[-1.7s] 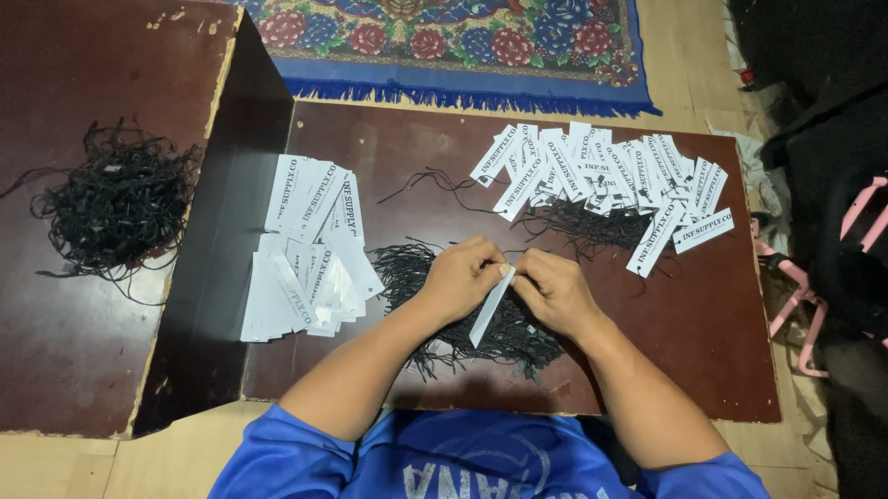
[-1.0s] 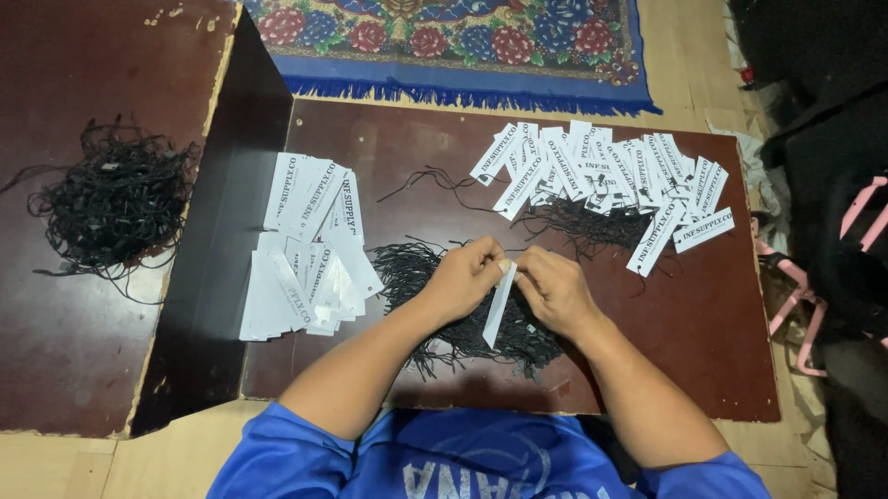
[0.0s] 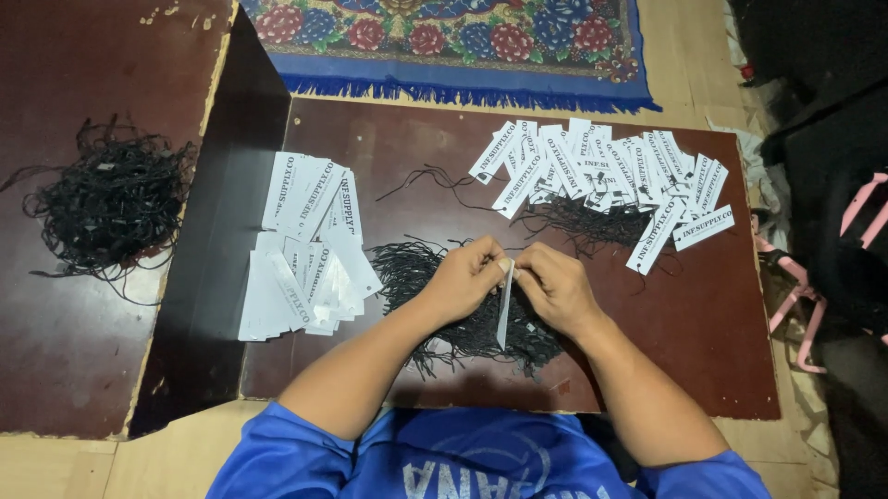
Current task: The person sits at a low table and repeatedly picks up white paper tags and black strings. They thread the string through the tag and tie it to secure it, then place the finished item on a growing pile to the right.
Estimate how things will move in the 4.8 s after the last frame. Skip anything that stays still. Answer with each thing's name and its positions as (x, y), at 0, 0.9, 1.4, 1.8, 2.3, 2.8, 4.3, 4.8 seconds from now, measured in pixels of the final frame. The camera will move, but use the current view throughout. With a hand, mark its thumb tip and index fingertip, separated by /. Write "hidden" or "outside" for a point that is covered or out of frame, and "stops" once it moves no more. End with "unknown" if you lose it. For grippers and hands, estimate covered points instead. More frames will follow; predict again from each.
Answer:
white printed paper tag: (505, 304) (505, 304) (501, 304) (500, 301) (578, 200) (655, 171) (672, 195) (672, 195)
thin black string: hidden hidden hidden (507, 256) (511, 225) (589, 239) hidden hidden
left hand: (503, 265)/(504, 271) (503, 263)/(504, 271) (504, 264)/(506, 272) (495, 252)/(498, 263) (457, 222)/(457, 226) (462, 226)/(463, 229) (488, 248)/(491, 242) (510, 282)/(513, 259)
right hand: (515, 267)/(512, 271) (514, 267)/(509, 270) (511, 274)/(507, 253) (521, 272)/(521, 264) (566, 231)/(571, 230) (632, 204)/(640, 210) (516, 272)/(529, 273) (523, 261)/(523, 267)

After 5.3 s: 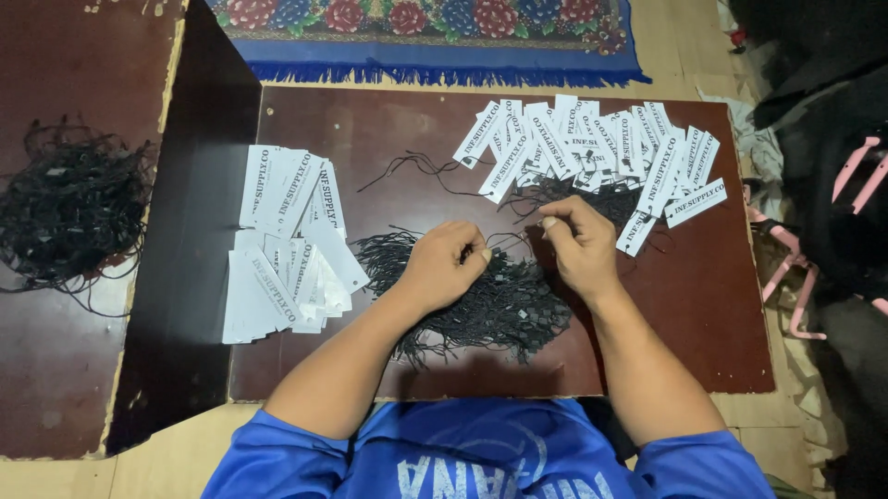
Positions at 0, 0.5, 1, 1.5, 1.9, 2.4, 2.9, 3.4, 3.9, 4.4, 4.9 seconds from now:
thin black string: (511, 236) (503, 236) (502, 238) (515, 225) (495, 225) (495, 229) (490, 217) (507, 235) (496, 236) stops
left hand: (485, 254)/(477, 257) (488, 250)/(486, 250) (495, 251)/(491, 251) (470, 229)/(468, 232) (452, 214)/(451, 217) (453, 219)/(462, 213) (428, 203)/(440, 196) (494, 259)/(505, 233) (440, 206)/(443, 182) (319, 185)/(302, 167) (342, 264)/(297, 224)
right hand: (550, 215)/(541, 213) (524, 238)/(513, 229) (507, 257)/(501, 263) (563, 213)/(556, 212) (541, 227)/(534, 226) (535, 239)/(524, 232) (554, 223)/(547, 210) (492, 270)/(490, 259) (504, 253)/(502, 260) (507, 246)/(506, 251) (510, 241)/(508, 246)

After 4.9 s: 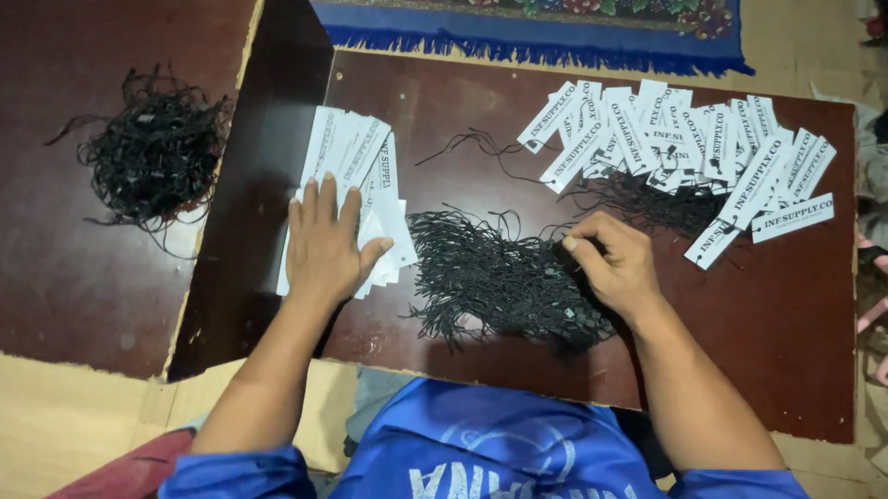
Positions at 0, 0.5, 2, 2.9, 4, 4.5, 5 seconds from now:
white printed paper tag: hidden hidden hidden hidden (417, 166) (435, 176) (518, 159)
loose stack of white paper tags: (348, 202) (354, 190) (364, 151) (358, 157) (352, 164) stops
left hand: (393, 237)/(354, 193) (390, 273)/(357, 218) (430, 89)/(399, 48) (413, 101)/(393, 102) (384, 132)/(396, 122) (406, 165)/(416, 153) (489, 183)/(488, 178)

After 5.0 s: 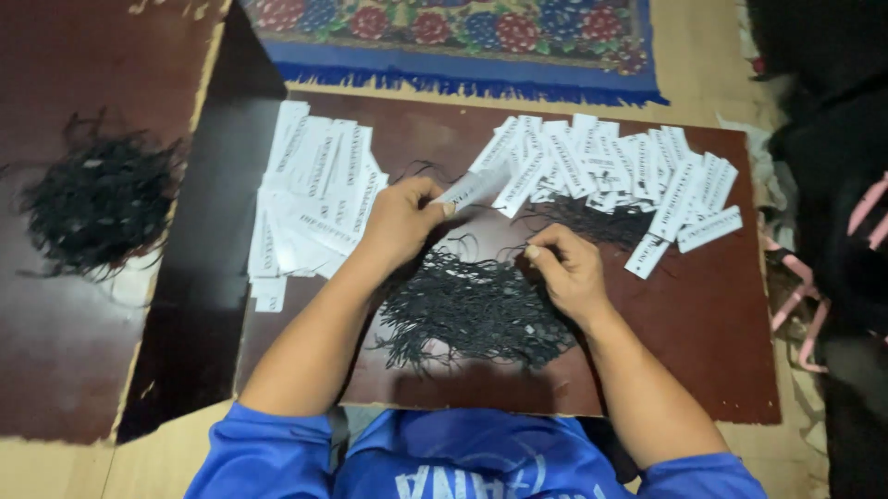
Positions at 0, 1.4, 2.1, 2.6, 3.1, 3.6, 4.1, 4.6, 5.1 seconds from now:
white printed paper tag: (472, 187) (499, 263) (503, 270) (504, 268) (502, 273) (501, 275) (500, 275) stops
left hand: (446, 211)/(445, 206) (510, 246)/(524, 228) (516, 260)/(520, 232) (514, 264)/(518, 230) (514, 259)/(522, 234) (515, 259)/(525, 237) (512, 258)/(521, 238) (514, 261)/(520, 241) (506, 254)/(518, 241)

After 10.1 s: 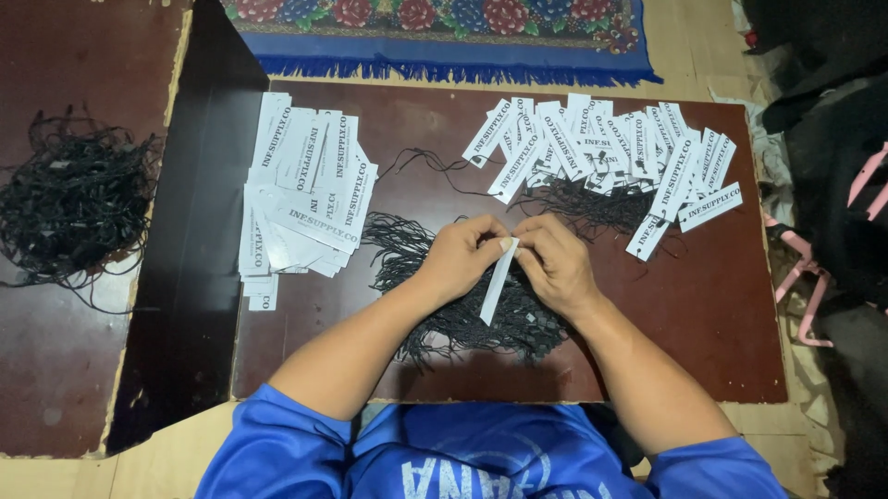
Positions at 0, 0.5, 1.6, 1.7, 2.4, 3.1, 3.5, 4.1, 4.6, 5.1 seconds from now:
white printed paper tag: (498, 281) (497, 285) (497, 258) (498, 252) (516, 226) (533, 208) (525, 221) (538, 209) (542, 199) (545, 198)
left hand: (506, 242)/(510, 242) (502, 242)/(502, 248) (491, 229)/(493, 240) (493, 226)/(493, 237) (493, 228)/(495, 227) (498, 234)/(492, 233) (506, 242)/(501, 210) (498, 231)/(503, 240) (486, 216)/(486, 230) (480, 214)/(481, 227)
right hand: (514, 242)/(515, 247) (512, 244)/(513, 249) (514, 246)/(515, 248) (516, 245)/(515, 250) (520, 238)/(523, 244) (534, 230)/(536, 233) (525, 236)/(527, 239) (534, 233)/(534, 232) (533, 230)/(532, 229) (536, 226)/(536, 227)

